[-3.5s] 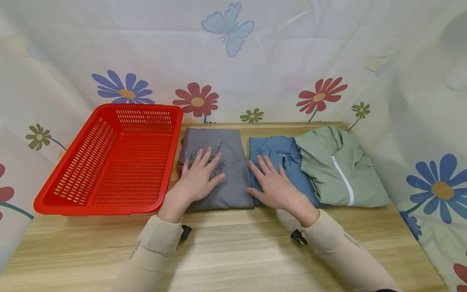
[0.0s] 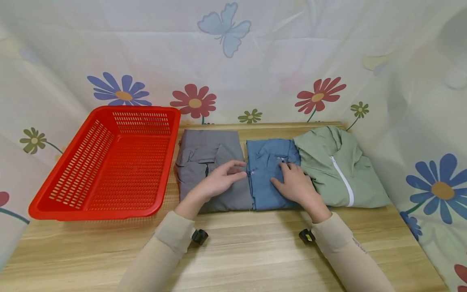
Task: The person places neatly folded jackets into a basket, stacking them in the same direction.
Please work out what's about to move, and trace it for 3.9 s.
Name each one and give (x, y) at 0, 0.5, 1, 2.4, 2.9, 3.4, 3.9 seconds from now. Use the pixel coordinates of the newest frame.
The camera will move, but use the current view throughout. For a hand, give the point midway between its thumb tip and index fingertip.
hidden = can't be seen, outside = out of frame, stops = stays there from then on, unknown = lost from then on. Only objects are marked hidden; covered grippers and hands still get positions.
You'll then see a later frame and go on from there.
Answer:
left hand: (241, 168) (245, 170) (244, 171) (250, 170) (251, 169) (251, 166) (253, 165)

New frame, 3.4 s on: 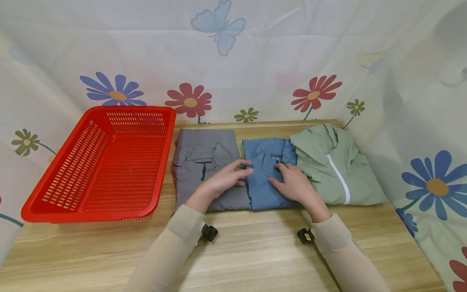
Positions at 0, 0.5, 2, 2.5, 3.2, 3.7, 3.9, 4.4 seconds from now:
folded blue jacket: (273, 173) (273, 173) (273, 173) (274, 173) (274, 174) (269, 175) (265, 175) (249, 178)
left hand: (248, 166) (249, 164) (251, 158) (252, 158) (247, 163) (244, 163) (237, 161) (215, 163)

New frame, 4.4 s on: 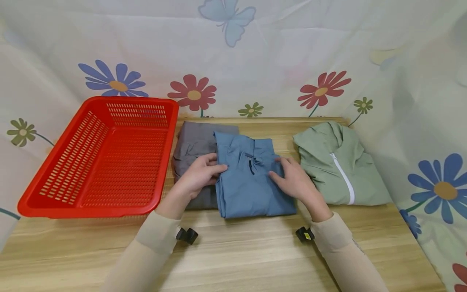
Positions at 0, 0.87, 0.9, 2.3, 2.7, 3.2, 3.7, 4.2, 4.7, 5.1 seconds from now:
folded blue jacket: (253, 175) (250, 177) (249, 177) (251, 178) (251, 179) (250, 177) (246, 174) (242, 173) (237, 171) (232, 172)
left hand: (219, 159) (216, 165) (216, 165) (217, 162) (218, 163) (216, 162) (210, 158) (204, 156) (200, 154) (194, 154)
right hand: (268, 165) (271, 163) (271, 163) (268, 164) (268, 163) (269, 161) (267, 158) (264, 155) (260, 152) (255, 151)

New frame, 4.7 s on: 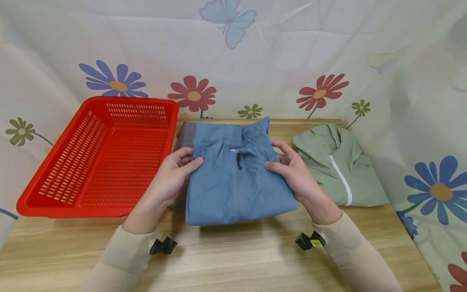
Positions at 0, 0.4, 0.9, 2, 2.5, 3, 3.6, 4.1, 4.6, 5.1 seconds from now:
folded blue jacket: (236, 172) (231, 172) (222, 172) (210, 168) (207, 166) (204, 162) (202, 160) (202, 163) (201, 165) (197, 163)
left hand: (199, 155) (193, 155) (184, 152) (176, 146) (175, 145) (173, 140) (171, 138) (173, 141) (173, 142) (167, 140)
right hand: (259, 153) (254, 152) (246, 151) (233, 150) (231, 151) (230, 147) (225, 145) (224, 148) stops

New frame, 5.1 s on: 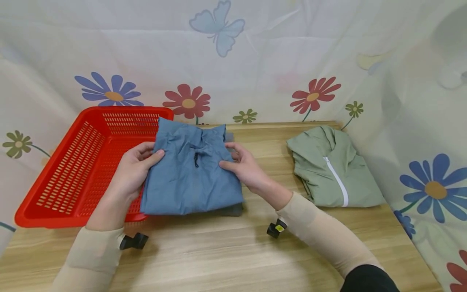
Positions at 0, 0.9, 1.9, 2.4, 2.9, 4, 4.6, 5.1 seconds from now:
folded blue jacket: (192, 169) (162, 164) (125, 165) (120, 176) stops
left hand: (162, 146) (130, 142) (96, 147) (100, 152) (143, 163) (215, 180) stops
right hand: (216, 154) (190, 143) (155, 149) (177, 163) (214, 163) (227, 165) unknown

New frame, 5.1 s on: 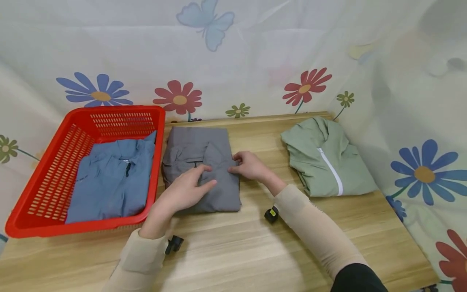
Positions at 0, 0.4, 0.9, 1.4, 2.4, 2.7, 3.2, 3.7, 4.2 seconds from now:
folded gray jacket: (200, 169) (200, 168) (200, 169) (200, 168) (201, 169) (203, 169) (204, 169) (213, 168) (215, 168)
left hand: (210, 174) (211, 176) (212, 176) (206, 168) (196, 160) (198, 162) (200, 164) (192, 158) (191, 155)

